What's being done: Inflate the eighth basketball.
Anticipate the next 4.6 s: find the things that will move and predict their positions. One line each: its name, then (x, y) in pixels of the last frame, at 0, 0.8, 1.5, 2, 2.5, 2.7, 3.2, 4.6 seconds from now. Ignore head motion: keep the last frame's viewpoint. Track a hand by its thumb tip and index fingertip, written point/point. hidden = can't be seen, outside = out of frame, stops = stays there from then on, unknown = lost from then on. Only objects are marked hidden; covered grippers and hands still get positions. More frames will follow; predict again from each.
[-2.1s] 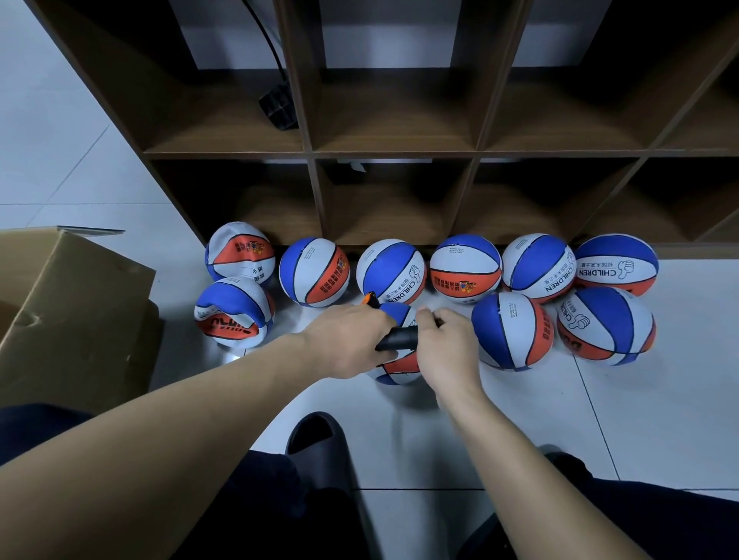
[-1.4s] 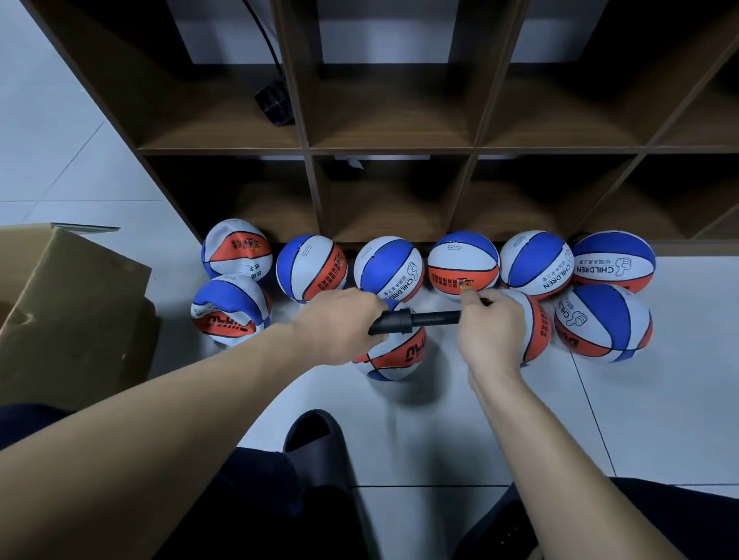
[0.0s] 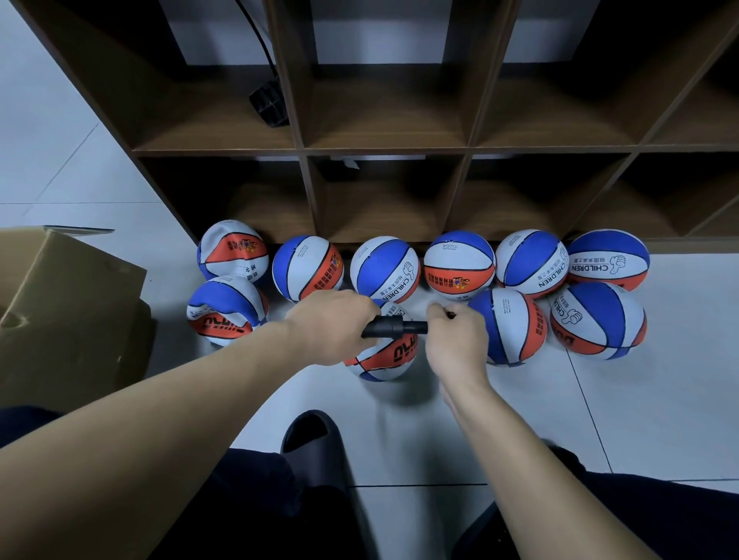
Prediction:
black hand pump with hose: (379, 327) (374, 312) (388, 332) (373, 315) (382, 323) (387, 329) (373, 319) (380, 319)
right hand: (438, 307)/(438, 330) (478, 287)/(483, 301) (424, 304)/(424, 330) (473, 287)/(482, 311) (442, 299)/(440, 324) (425, 300)/(423, 326) (472, 293)/(484, 319) (479, 293)/(489, 315)

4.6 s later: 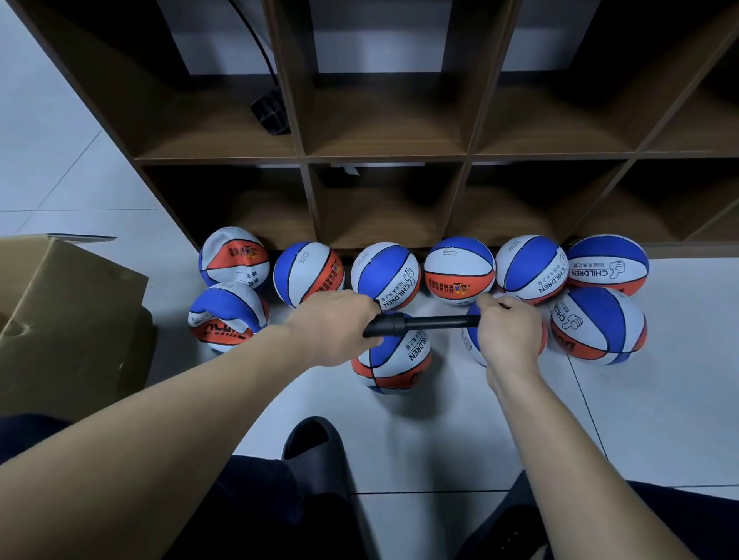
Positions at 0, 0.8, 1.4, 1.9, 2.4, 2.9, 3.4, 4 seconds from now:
right hand: (480, 299)/(489, 322) (430, 299)/(430, 326) (464, 298)/(464, 322) (423, 303)/(418, 329) (480, 294)/(490, 319) (441, 304)/(433, 325) (435, 299)/(437, 324) (459, 299)/(459, 324)

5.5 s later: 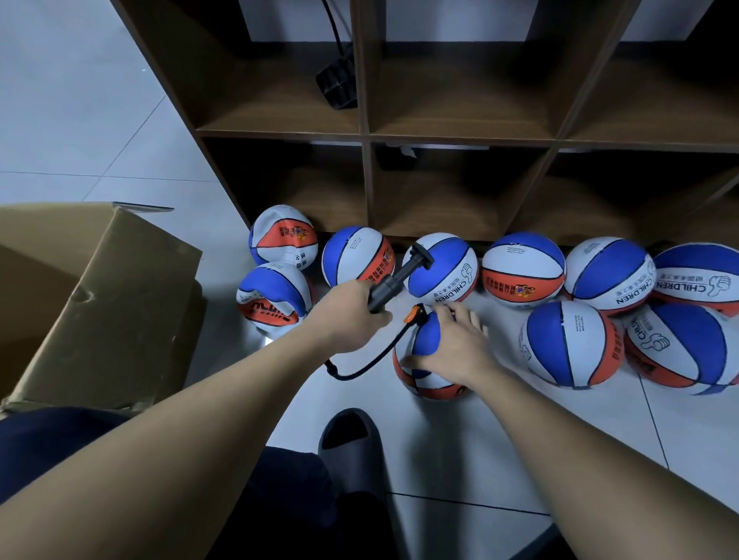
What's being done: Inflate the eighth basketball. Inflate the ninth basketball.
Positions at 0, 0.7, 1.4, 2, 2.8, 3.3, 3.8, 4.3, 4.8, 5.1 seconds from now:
black hand pump with hose: (379, 296) (408, 339) (398, 316) (234, 239) (220, 234) (214, 232) (212, 191) (342, 197) (426, 284) (422, 289)
blue, white and orange basketball: (434, 356) (431, 386) (436, 385) (374, 341) (334, 333) stops
dented blue, white and orange basketball: (274, 299) (274, 299) (274, 299) (274, 299) (269, 294) (266, 299) (260, 258) (390, 275) (439, 368) (449, 373)
left hand: (386, 313)/(370, 313) (429, 362)/(396, 364) (400, 341)/(392, 341) (245, 277)/(231, 271) (228, 267)/(214, 264) (222, 264)/(209, 259) (231, 221)/(213, 221) (370, 228)/(350, 224) (436, 313)/(429, 315) (430, 320)/(425, 318)
right hand: (399, 361)/(435, 309) (407, 409)/(426, 345) (407, 415)/(436, 341) (353, 377)/(372, 301) (270, 308)/(293, 265) (246, 302)/(282, 268) (241, 258)/(278, 236) (402, 268)/(419, 264) (441, 346)/(457, 337) (452, 352)/(469, 350)

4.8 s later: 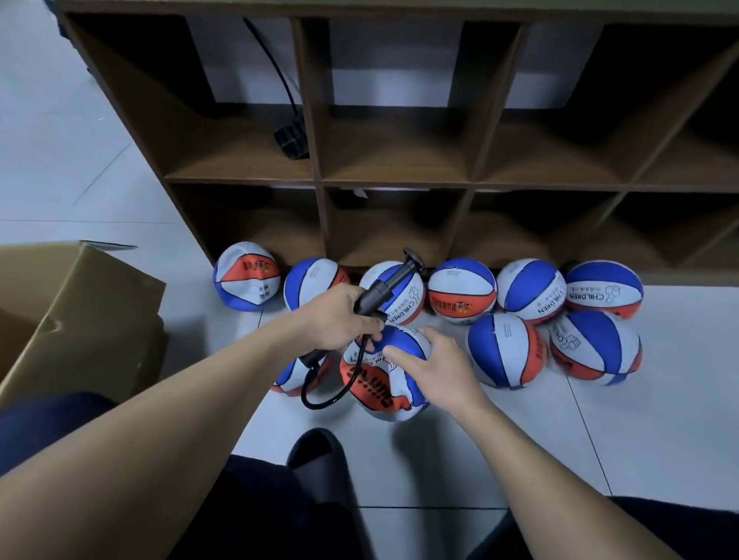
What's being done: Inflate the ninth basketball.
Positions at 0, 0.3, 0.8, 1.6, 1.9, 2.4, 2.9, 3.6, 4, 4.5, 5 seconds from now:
black hand pump with hose: (371, 299) (367, 303) (368, 307) (380, 320) (376, 329) (374, 346) (385, 346) (385, 360) (378, 352) (395, 353) (381, 345)
dented blue, white and orange basketball: (387, 372) (397, 377) (391, 372) (400, 375) (399, 380) (408, 405) (426, 402) stops
left hand: (380, 322)/(375, 326) (376, 329)/(372, 328) (373, 333)/(369, 331) (381, 348)/(368, 342) (383, 354)/(361, 348) (382, 365)/(362, 359) (378, 359)/(368, 360) (378, 359)/(368, 362) (380, 358)/(361, 360) (397, 353)/(376, 359) (376, 350)/(357, 352)
right hand: (386, 351)/(401, 344) (398, 358)/(412, 355) (389, 355)/(407, 348) (384, 363)/(406, 356) (379, 367)/(405, 361) (401, 406)/(400, 385) (459, 296)/(439, 330) (424, 333)/(438, 361) (469, 317)/(482, 347) (421, 324)/(426, 353) (468, 315)/(486, 346)

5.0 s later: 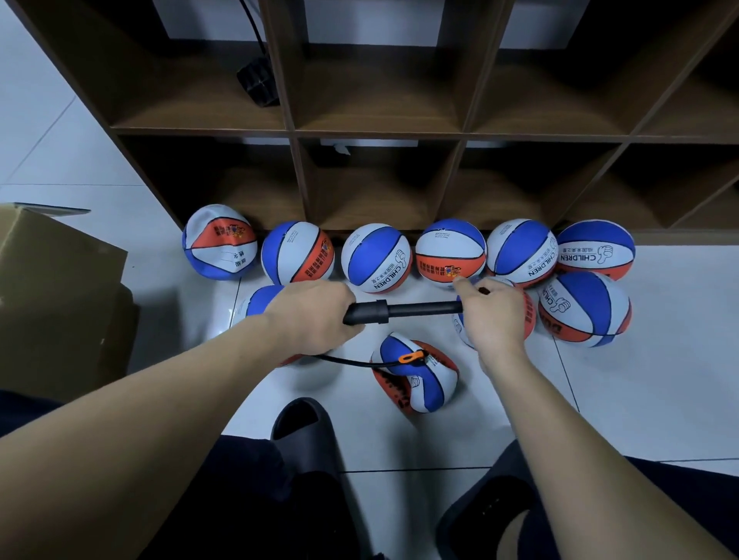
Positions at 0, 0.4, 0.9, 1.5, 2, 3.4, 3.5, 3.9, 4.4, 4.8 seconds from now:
black hand pump with hose: (364, 313) (378, 322) (359, 307) (376, 322) (370, 313) (367, 313) (368, 317) (375, 324) (364, 312) (373, 318)
left hand: (359, 318)/(338, 321) (372, 323)/(351, 327) (353, 314)/(332, 317) (369, 323)/(349, 328) (367, 320)/(347, 321) (365, 319)/(348, 321) (365, 320)/(348, 322) (374, 327)/(353, 331) (364, 323)/(341, 323) (374, 325)/(349, 328)
right hand: (457, 279)/(475, 311) (413, 300)/(424, 322) (464, 280)/(479, 301) (411, 301)/(419, 322) (454, 288)/(467, 306) (454, 288)/(469, 309) (440, 298)/(454, 314) (407, 299)/(414, 319) (463, 286)/(475, 306) (417, 294)/(426, 313)

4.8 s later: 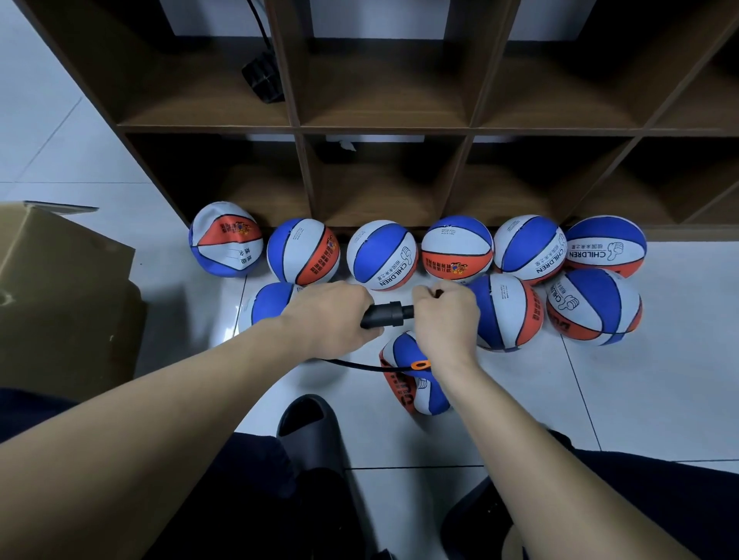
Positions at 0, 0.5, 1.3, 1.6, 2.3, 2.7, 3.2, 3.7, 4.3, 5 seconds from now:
black hand pump with hose: (379, 315) (383, 308) (384, 317) (385, 314) (380, 314) (391, 313) (384, 309) (387, 315) (385, 300) (386, 312)
left hand: (379, 322)/(354, 325) (384, 321)/(360, 319) (383, 322)/(357, 326) (385, 325)/(363, 325) (379, 320)/(358, 322) (393, 322)/(372, 320) (382, 317)/(363, 318) (387, 321)/(367, 322) (384, 310)/(364, 309) (386, 319)/(365, 321)
right hand: (423, 291)/(432, 311) (429, 282)/(440, 302) (415, 291)/(424, 314) (415, 289)/(422, 310) (429, 293)/(440, 310) (420, 285)/(428, 305) (462, 282)/(478, 302) (418, 288)/(426, 310) (482, 269)/(498, 283) (415, 281)/(416, 304)

